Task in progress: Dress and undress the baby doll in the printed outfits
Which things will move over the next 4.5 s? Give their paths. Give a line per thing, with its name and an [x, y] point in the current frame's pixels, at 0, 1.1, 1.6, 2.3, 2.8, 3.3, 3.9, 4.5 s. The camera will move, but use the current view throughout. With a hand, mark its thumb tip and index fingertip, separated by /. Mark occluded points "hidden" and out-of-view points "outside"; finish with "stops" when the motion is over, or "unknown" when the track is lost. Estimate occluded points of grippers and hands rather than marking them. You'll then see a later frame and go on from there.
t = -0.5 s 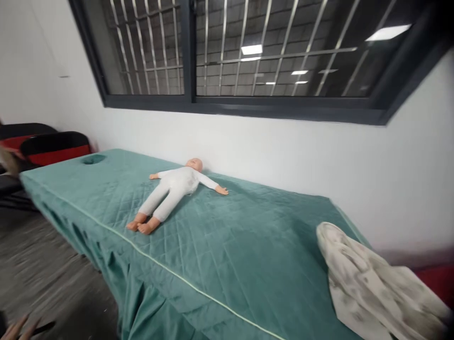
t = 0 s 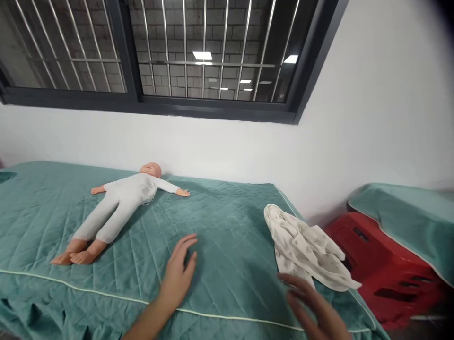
printed baby shirt: [302, 247] [233, 247] [238, 245] [231, 243] [234, 243] [235, 243] [236, 243] [204, 231]
printed baby pants: hidden [268, 252] [282, 259] [298, 266] [317, 248] [316, 259] [318, 261] [314, 269]
left hand: [193, 254]/[198, 241] [212, 215]/[220, 215] [205, 212]/[213, 215] [199, 212]/[208, 212] [199, 212]/[208, 212] [201, 212]/[209, 212] [205, 214]/[207, 212] [210, 186]/[214, 186]

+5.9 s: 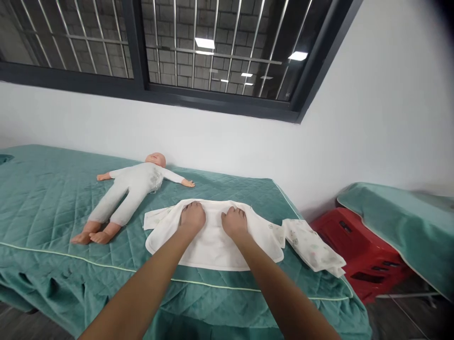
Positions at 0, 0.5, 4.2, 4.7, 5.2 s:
printed baby shirt: [214, 236] [220, 223] stops
left hand: [203, 211]/[203, 207] [210, 200]/[205, 188] [215, 205]/[214, 201] stops
right hand: [225, 213]/[232, 211] [232, 203]/[240, 193] unknown

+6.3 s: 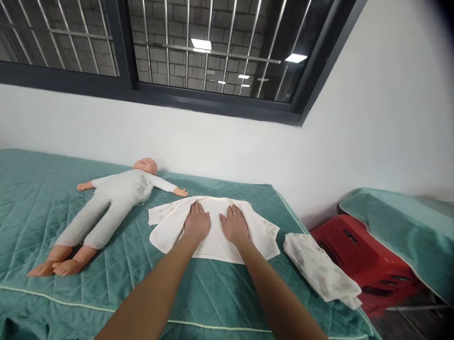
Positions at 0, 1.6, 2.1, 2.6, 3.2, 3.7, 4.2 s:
baby doll: [124, 189] [127, 188] [136, 179] [218, 208] [220, 214] [221, 213] [231, 214]
printed baby shirt: [216, 230] [216, 230] [216, 230] [216, 230] [195, 238] [192, 235] [195, 234]
right hand: [222, 214]/[230, 206] [144, 165]/[162, 165] unknown

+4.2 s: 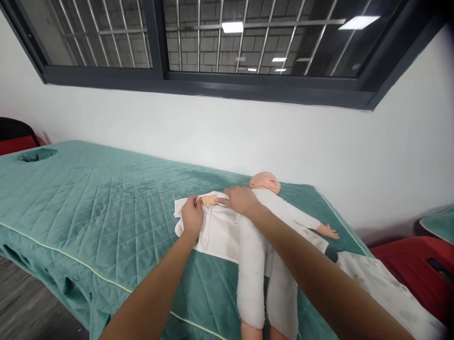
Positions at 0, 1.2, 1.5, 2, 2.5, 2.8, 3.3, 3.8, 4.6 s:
baby doll: [265, 219] [265, 221] [263, 220] [252, 217] [246, 219] [244, 219] [244, 219] [244, 219] [237, 215]
printed baby shirt: [220, 233] [219, 232] [220, 233] [216, 228] [231, 207] [236, 213] [234, 220] [238, 217] [287, 254]
left hand: [198, 199]/[200, 200] [207, 201]/[201, 200] [212, 202]/[211, 204] [232, 186]/[231, 192] [249, 205]/[247, 205] [252, 246]/[255, 234] [231, 255]/[231, 250] [235, 216]/[239, 209] [285, 207]/[287, 203]
right hand: [217, 199]/[227, 197] [295, 210]/[293, 208] [289, 208]/[287, 203] [280, 208]/[276, 199] [269, 218]/[268, 199] [267, 219]/[267, 200] [267, 218]/[267, 201] [269, 219]/[267, 201] [264, 220]/[260, 202]

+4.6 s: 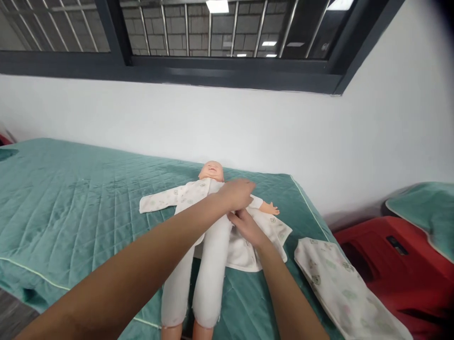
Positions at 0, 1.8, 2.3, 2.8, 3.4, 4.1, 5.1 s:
baby doll: [204, 208] [201, 207] [201, 207] [202, 212] [204, 218] stops
printed baby shirt: [241, 244] [250, 232] [244, 229] [237, 225] [213, 222] [204, 216] [196, 219]
left hand: [250, 197]/[253, 192] [250, 209]/[253, 207] [254, 210]/[249, 209] [233, 197]/[230, 194] [226, 180]/[229, 176] [184, 196]/[189, 195] [165, 249]/[168, 247]
right hand: [227, 211]/[227, 193] [284, 198]/[291, 205] unknown

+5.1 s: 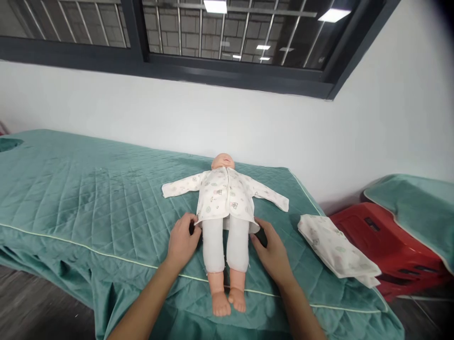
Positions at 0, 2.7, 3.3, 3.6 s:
printed baby shirt: [226, 196] [231, 184] [232, 179] [232, 179]
left hand: [196, 224]/[198, 223] [170, 172]/[168, 168] [200, 184]/[200, 179] [219, 206]/[224, 193]
right hand: [253, 233]/[253, 218] [287, 184]/[291, 181] [239, 202]/[241, 189] [240, 201]/[238, 196]

